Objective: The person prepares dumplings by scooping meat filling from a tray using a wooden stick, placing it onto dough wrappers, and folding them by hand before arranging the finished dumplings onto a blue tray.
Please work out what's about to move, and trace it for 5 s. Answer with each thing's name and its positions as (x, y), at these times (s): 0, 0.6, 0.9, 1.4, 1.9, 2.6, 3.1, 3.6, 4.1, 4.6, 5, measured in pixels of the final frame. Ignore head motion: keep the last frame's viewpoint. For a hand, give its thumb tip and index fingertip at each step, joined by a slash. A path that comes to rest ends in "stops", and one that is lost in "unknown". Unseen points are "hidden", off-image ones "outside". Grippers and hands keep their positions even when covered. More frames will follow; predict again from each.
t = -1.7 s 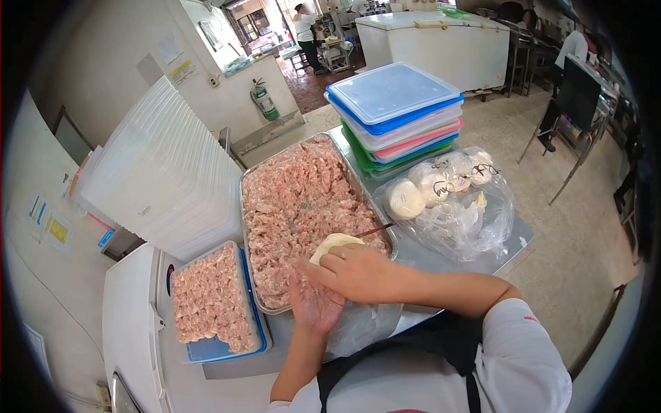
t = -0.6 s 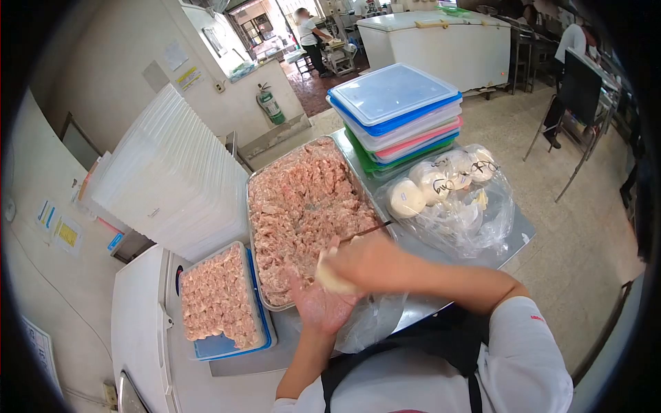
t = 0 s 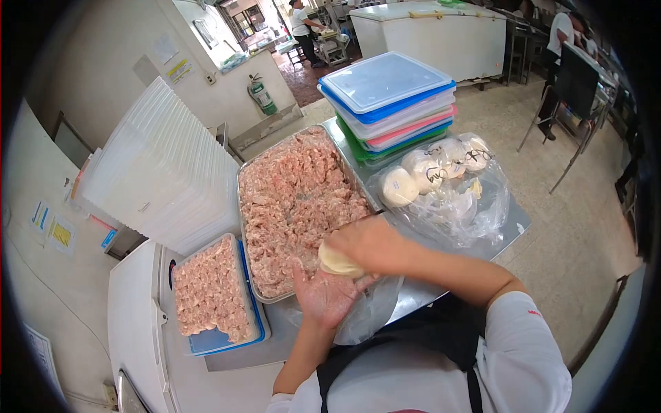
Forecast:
wooden spreading stick: (374, 215) (374, 215) (374, 215) (374, 215) (374, 215) (374, 215) (374, 215) (374, 215) (348, 224) (347, 247) (324, 211)
stack of dough wrappers: (342, 259) (338, 304) (368, 262) (346, 298) (333, 306) (329, 303) (324, 303) (326, 302) stops
round dumpling wrapper: hidden hidden hidden hidden (302, 300) (284, 293) (278, 289) (270, 295) (257, 295) (257, 286) (250, 284)
left hand: (292, 257)/(339, 232) (302, 265)/(342, 246) (332, 333)/(333, 324) (340, 312)/(334, 300) (282, 299)/(291, 293) (262, 293)/(270, 279) (256, 291)/(259, 279) (252, 295)/(255, 285) (240, 295)/(245, 283) (236, 290)/(245, 275) (230, 290)/(237, 273)
right hand: (334, 268)/(325, 252) (337, 291)/(319, 285) (368, 257)/(353, 243) (346, 285)/(348, 281) (331, 294)/(329, 289) (339, 305)/(331, 297) (333, 312)/(314, 307) (336, 320)/(320, 316) (351, 224)/(351, 220) (348, 249)/(363, 243) (330, 213)/(339, 211)

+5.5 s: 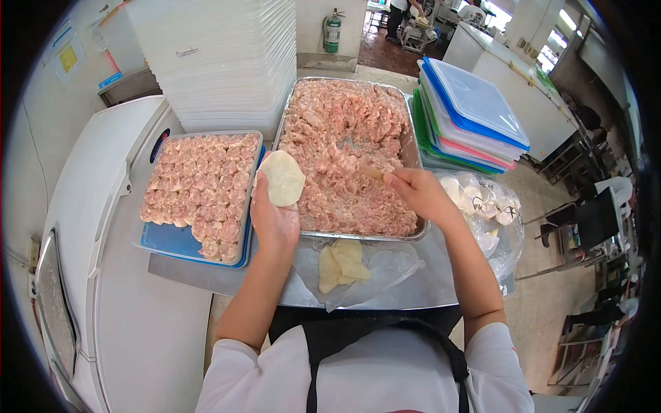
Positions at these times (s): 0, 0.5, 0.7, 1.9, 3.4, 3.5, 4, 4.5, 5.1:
wooden spreading stick: (373, 173) (354, 196) (360, 194) (385, 158) (380, 181) (389, 176) (383, 206) (380, 197) (381, 188)
round dumpling wrapper: (281, 179) (271, 178) (275, 179) (320, 147) (331, 176) (319, 172) (300, 173) (341, 193) (340, 188)
left hand: (259, 172)/(269, 155) (249, 176)/(258, 161) (256, 174)/(265, 158) (311, 142)/(321, 130) (352, 202)/(339, 180) (339, 195)/(334, 168) (323, 186)/(314, 169) (361, 217)/(362, 187) (358, 210)/(352, 189)
right hand: (388, 179)/(393, 189) (366, 202)/(375, 204) (374, 199)/(375, 201) (416, 180)/(416, 180) (410, 194)/(406, 181) (420, 182)/(420, 178) (407, 206)/(420, 208) (418, 206)/(415, 198) (421, 204)/(421, 192)

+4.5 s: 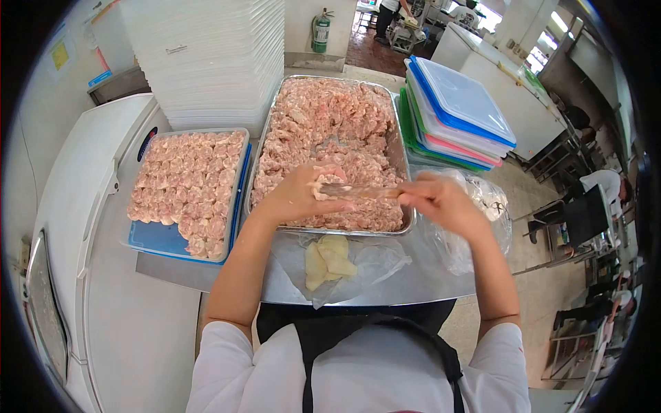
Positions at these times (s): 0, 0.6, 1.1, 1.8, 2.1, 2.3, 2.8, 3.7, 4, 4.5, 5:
wooden spreading stick: (365, 192) (366, 182) (384, 184) (401, 183) (403, 186) (401, 191) (385, 172) (374, 183) (348, 186) (367, 174) (376, 167)
round dumpling wrapper: (326, 188) (325, 183) (257, 181) (169, 225) (168, 220) (166, 219) hidden hidden hidden hidden hidden
round dumpling wrapper: hidden hidden hidden hidden hidden hidden hidden (343, 247) (340, 246) (331, 256) (348, 244)
left hand: (346, 211)/(347, 182) (344, 205)/(337, 185) (273, 201)/(263, 171) (175, 248)/(167, 207) (173, 244)/(169, 205) (171, 243)/(171, 210) (223, 224)/(228, 213) (331, 244)/(337, 242) (330, 242)/(332, 237) (338, 260)/(337, 249) (345, 245)/(348, 241)
right hand: (403, 200)/(400, 192) (406, 198)/(406, 186) (412, 203)/(410, 195) (423, 203)/(419, 199) (423, 205)/(418, 201) (419, 209)/(415, 204) (417, 176)/(422, 176) (401, 190)/(405, 189) (369, 197)/(378, 195) (389, 180)/(398, 185) (401, 191)/(403, 190)

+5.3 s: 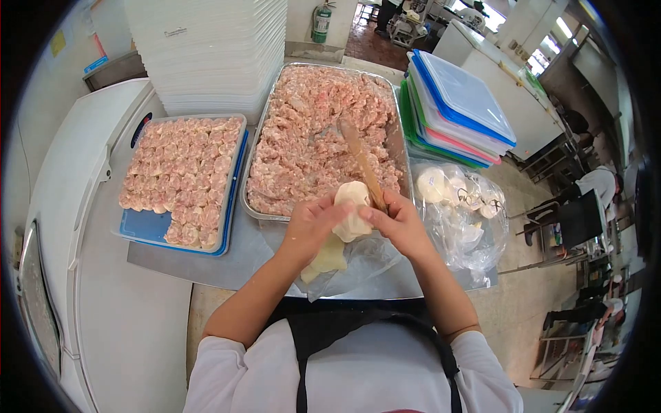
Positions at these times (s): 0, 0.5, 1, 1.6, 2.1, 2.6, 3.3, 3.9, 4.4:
wooden spreading stick: (365, 165) (356, 192) (354, 188) (353, 198) (379, 170) (370, 170) (342, 172) (381, 158) (374, 167)
round dumpling wrapper: (352, 211) (309, 231) (316, 239) (311, 228) (313, 169) (322, 158) (306, 165) (329, 148) (328, 167)
left hand: (342, 197)/(354, 196) (309, 220)/(315, 218) (324, 246)/(326, 245) (316, 229)/(317, 223) (295, 154)/(306, 147) (277, 138)/(319, 133) (271, 132)/(300, 138) (345, 173)/(343, 142) (346, 181)/(338, 162)
right hand: (361, 215)/(360, 208) (384, 196)/(392, 195) (380, 190)/(389, 190) (368, 204)/(378, 205) (399, 182)/(397, 182) (390, 183)/(390, 171) (379, 189)/(382, 179) (408, 183)/(404, 186) (401, 192)/(401, 177)

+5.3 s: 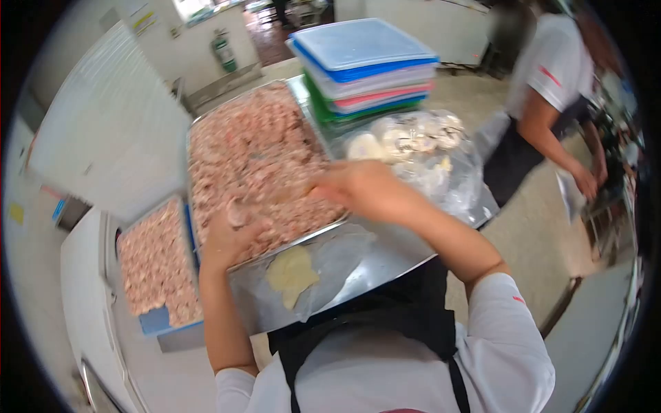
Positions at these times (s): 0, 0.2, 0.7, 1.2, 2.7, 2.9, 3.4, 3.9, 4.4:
wooden spreading stick: (289, 193) (292, 186) (276, 197) (267, 209) (264, 195) (278, 190) (280, 182) (276, 187) (277, 188)
round dumpling wrapper: (239, 215) (242, 220) (237, 213) (232, 220) (230, 221) (218, 220) (137, 274) (146, 302) (149, 297)
left hand: (265, 224)/(250, 199) (268, 228)/(243, 186) (265, 227)/(252, 211) (268, 238)/(256, 225) (256, 226)/(239, 200) (248, 225)/(233, 214) (152, 280)/(140, 262) (162, 310)/(140, 291) (167, 313)/(147, 286)
right hand: (320, 196)/(319, 183) (334, 188)/(333, 182) (313, 195)/(313, 182) (310, 207)/(312, 193) (310, 194)/(308, 185) (311, 191)/(310, 185) (311, 190)/(311, 194) stops

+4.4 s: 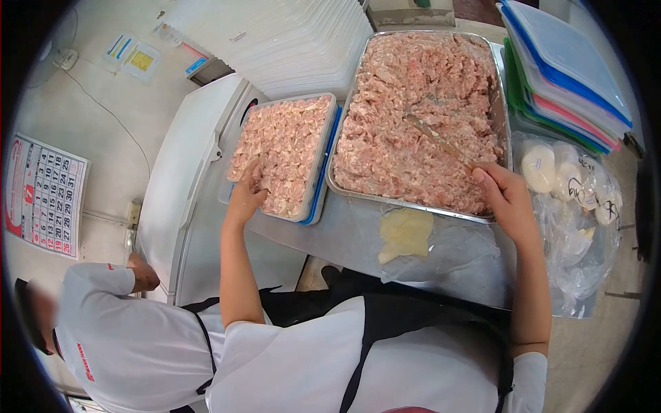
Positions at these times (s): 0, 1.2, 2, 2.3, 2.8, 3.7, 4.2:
wooden spreading stick: (447, 146) (459, 135) (484, 129) (464, 139) (482, 158) (444, 158) (454, 178)
round dumpling wrapper: hidden hidden (406, 233) (405, 222) (371, 138) (347, 122) (344, 129)
left hand: (262, 196)/(257, 163) (302, 168)/(302, 149) (404, 240)/(412, 231) (399, 226)/(406, 220) (369, 133)/(371, 123) (339, 121)/(336, 105) (336, 129)/(336, 116)
right hand: (478, 173)/(476, 174) (486, 167)/(481, 176) (516, 149)/(518, 142) (489, 153)/(501, 154) (502, 175)/(505, 175) (480, 173)/(482, 171) (476, 193)/(480, 192)

